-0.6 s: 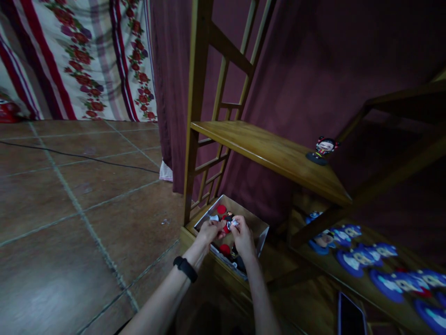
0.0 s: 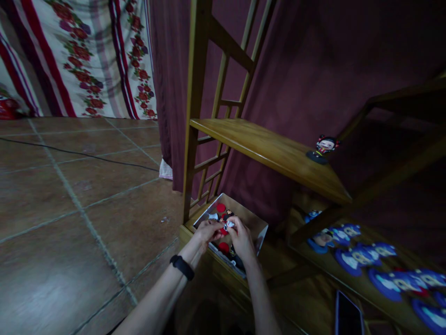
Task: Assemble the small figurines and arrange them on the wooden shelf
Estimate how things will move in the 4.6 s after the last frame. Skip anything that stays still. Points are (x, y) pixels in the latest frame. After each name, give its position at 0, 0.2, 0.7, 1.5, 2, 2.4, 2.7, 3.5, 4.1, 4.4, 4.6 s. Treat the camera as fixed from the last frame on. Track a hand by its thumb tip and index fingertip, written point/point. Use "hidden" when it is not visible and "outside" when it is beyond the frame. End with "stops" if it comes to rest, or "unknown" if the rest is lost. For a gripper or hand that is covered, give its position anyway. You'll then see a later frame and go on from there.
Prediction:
white-haired cat-eared figurine: (229, 224) (229, 221) (233, 242) (233, 307) (233, 310) (229, 310) (231, 303) (231, 322) (229, 325) (226, 321) (225, 314)
round red base: (224, 231) (226, 228) (231, 253) (230, 331) (230, 332) (226, 330) (228, 324) (232, 310) (232, 315) (227, 327) (222, 328)
right hand: (231, 229)/(227, 222) (232, 226)/(231, 217) (236, 248)/(233, 238) (241, 326)/(236, 312) (242, 330)/(236, 314) (235, 329)/(232, 317) (236, 322)/(233, 308) outside/(242, 319) outside/(244, 311) outside/(238, 316) (233, 334)/(235, 313)

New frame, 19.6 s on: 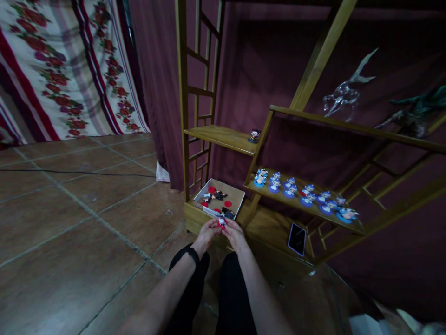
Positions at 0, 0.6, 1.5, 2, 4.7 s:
white-haired cat-eared figurine: (222, 221) (219, 224) (218, 222) (213, 220) hidden
round red base: (222, 226) (221, 221) (217, 226) (213, 224) hidden

